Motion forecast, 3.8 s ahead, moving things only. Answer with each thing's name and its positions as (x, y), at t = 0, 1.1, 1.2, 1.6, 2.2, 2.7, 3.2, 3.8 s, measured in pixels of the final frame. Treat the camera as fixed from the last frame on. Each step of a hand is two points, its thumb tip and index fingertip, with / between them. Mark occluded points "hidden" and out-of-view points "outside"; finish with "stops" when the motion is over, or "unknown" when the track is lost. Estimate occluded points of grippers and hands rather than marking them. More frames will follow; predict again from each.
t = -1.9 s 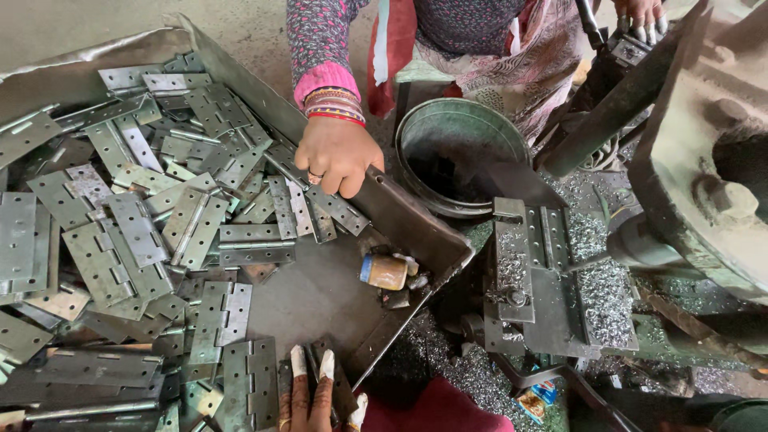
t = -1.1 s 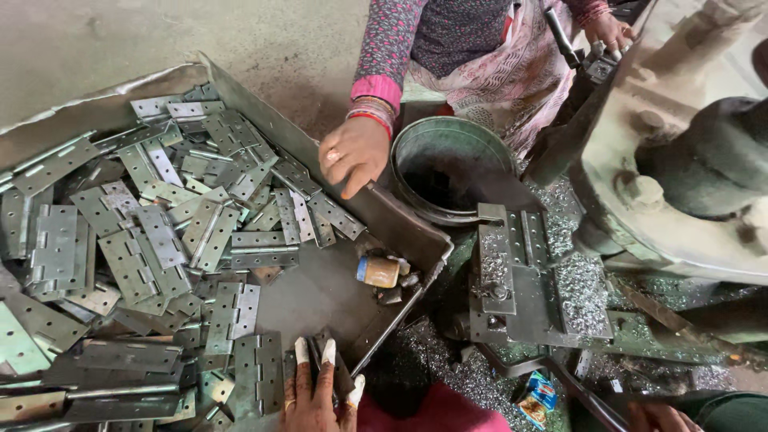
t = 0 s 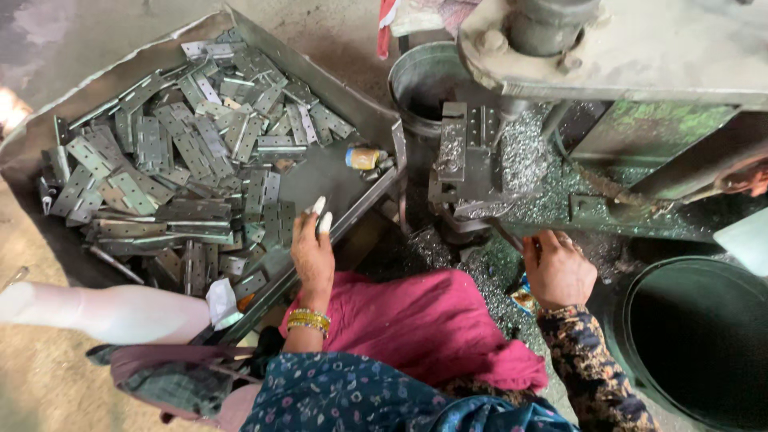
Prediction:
steel butt hinge: (312, 216) (471, 161) (473, 161) (477, 154) (480, 135) (479, 141) (486, 184) (429, 249)
bent metal machine lever: (510, 238) (500, 262) (501, 260) (502, 262) (506, 251) (509, 240) (513, 239) (553, 271)
left hand: (327, 223)/(319, 208) (485, 181)/(470, 157) (480, 179)/(469, 156) (479, 166)/(471, 147) (481, 151)/(474, 131) (482, 172)/(473, 152) (473, 198)/(463, 182) (427, 252)/(427, 242)
right hand: (527, 238)/(539, 244) (495, 278)/(513, 281) (498, 279)/(516, 285) (498, 274)/(518, 278) (504, 275)/(524, 280) (525, 239)/(536, 235) (537, 228)/(542, 229) (591, 276)/(599, 274)

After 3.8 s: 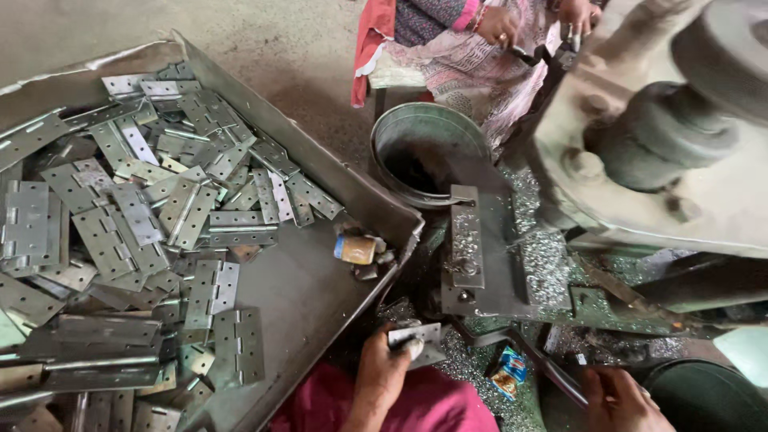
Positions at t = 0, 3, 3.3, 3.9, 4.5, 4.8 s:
steel butt hinge: (418, 344) (424, 379) (422, 374) (395, 341) (474, 261) (468, 263)
bent metal machine lever: (550, 367) hidden hidden (519, 345) (516, 342) (509, 338)
left hand: (416, 348)/(413, 334) (420, 379)/(415, 361) (416, 378)/(413, 358) (388, 338)/(388, 323) (495, 307)/(493, 283) (492, 297)/(474, 272)

